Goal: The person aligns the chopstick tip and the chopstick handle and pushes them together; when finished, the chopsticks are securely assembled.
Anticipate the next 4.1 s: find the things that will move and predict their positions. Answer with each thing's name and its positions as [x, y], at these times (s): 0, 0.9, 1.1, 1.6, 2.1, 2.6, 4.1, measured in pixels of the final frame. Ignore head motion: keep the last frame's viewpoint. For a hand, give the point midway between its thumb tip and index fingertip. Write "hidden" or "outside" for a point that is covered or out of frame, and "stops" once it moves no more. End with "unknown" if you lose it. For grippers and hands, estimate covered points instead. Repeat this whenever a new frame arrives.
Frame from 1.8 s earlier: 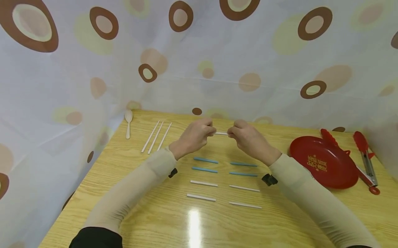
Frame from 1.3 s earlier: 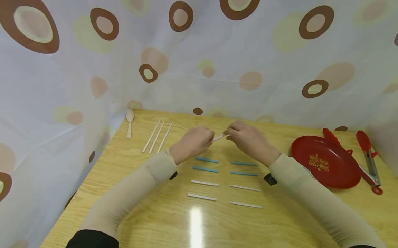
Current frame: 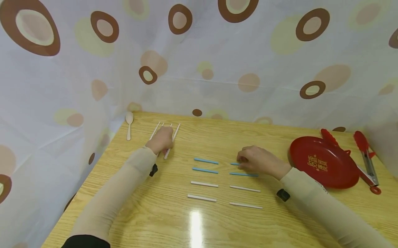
blue chopstick handle: [206, 161] [206, 161] [206, 161] [207, 161] [208, 162] [208, 158] [209, 144]
blue chopstick tip: [238, 164] [238, 164] [238, 164] [241, 164] [243, 164] [245, 161] [249, 142]
left hand: [177, 142] [193, 143] [211, 154] [213, 161] [213, 162] [213, 158] [217, 145]
right hand: [241, 164] [242, 163] [242, 163] [242, 163] [243, 163] [243, 160] [247, 143]

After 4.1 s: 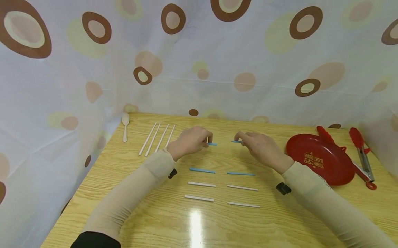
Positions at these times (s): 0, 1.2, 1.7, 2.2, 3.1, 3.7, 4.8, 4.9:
blue chopstick handle: [205, 144] [210, 142] [212, 142] [213, 140] [211, 147] [203, 149] [173, 150] [173, 150]
blue chopstick tip: [243, 142] [235, 144] [233, 144] [234, 142] [230, 144] [218, 141] [181, 131] [180, 131]
left hand: [214, 145] [218, 143] [220, 143] [220, 143] [218, 146] [210, 148] [179, 141] [180, 141]
right hand: [243, 142] [237, 145] [235, 145] [237, 144] [232, 145] [227, 143] [240, 167] [240, 168]

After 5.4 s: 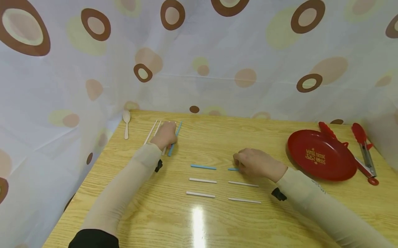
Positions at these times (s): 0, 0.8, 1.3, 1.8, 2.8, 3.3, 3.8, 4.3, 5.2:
blue chopstick handle: [203, 167] [205, 168] [205, 164] [205, 153] [209, 137] stops
blue chopstick tip: [236, 169] [237, 169] [239, 168] [241, 158] [235, 138] [232, 138] [234, 136] [234, 137] [230, 136]
left hand: [180, 136] [211, 166] [211, 163] [213, 154] [216, 140] [218, 138] [220, 137] [220, 136] [217, 135]
right hand: [241, 164] [239, 167] [240, 164] [241, 157] [238, 140] [236, 139] [236, 137] [236, 137] [233, 137]

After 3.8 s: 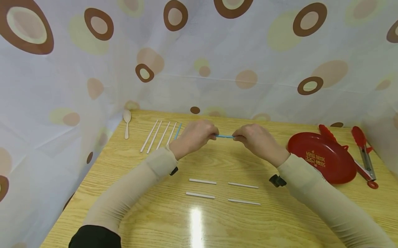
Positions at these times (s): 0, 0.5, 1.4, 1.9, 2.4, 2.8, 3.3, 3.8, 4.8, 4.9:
blue chopstick handle: [213, 136] [215, 136] [212, 136] [210, 141] [199, 139] [181, 149] stops
blue chopstick tip: [236, 137] [236, 138] [232, 137] [230, 139] [213, 127] [190, 128] [186, 130] stops
left hand: [221, 138] [221, 137] [218, 136] [217, 142] [204, 140] [192, 136] [189, 140] [188, 138] [211, 169] [211, 177]
right hand: [237, 138] [237, 138] [234, 138] [232, 141] [232, 158] [235, 172] [236, 178] [241, 181] stops

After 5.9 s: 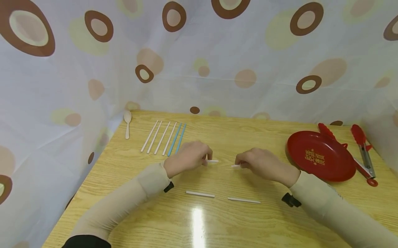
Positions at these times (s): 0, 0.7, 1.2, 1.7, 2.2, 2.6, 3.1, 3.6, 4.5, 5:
white chopstick handle: [206, 161] [212, 154] [215, 152] [216, 152] [215, 151] [213, 149] [215, 152] [209, 151] [187, 152] [184, 151]
white chopstick tip: [243, 166] [238, 155] [238, 153] [238, 153] [236, 152] [235, 149] [234, 147] [222, 134] [194, 132] [190, 133]
left hand: [214, 162] [219, 156] [222, 154] [222, 153] [219, 151] [219, 150] [221, 153] [213, 153] [194, 146] [192, 144]
right hand: [242, 165] [239, 156] [239, 155] [240, 155] [236, 153] [236, 151] [237, 149] [239, 151] [237, 199] [237, 197]

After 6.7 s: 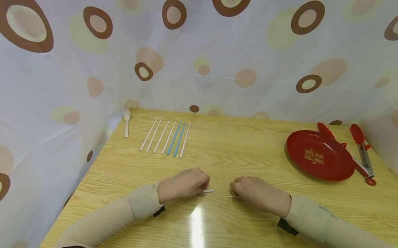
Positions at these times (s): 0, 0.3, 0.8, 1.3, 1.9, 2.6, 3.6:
white chopstick handle: [202, 192] [202, 191] [202, 181] [205, 150] [211, 146] [213, 143] [217, 154]
white chopstick tip: [239, 198] [240, 198] [242, 181] [242, 149] [234, 145] [235, 145] [237, 150]
left hand: [209, 190] [208, 188] [210, 179] [213, 151] [218, 147] [220, 144] [224, 154]
right hand: [240, 194] [240, 193] [241, 177] [241, 152] [235, 147] [235, 147] [238, 151]

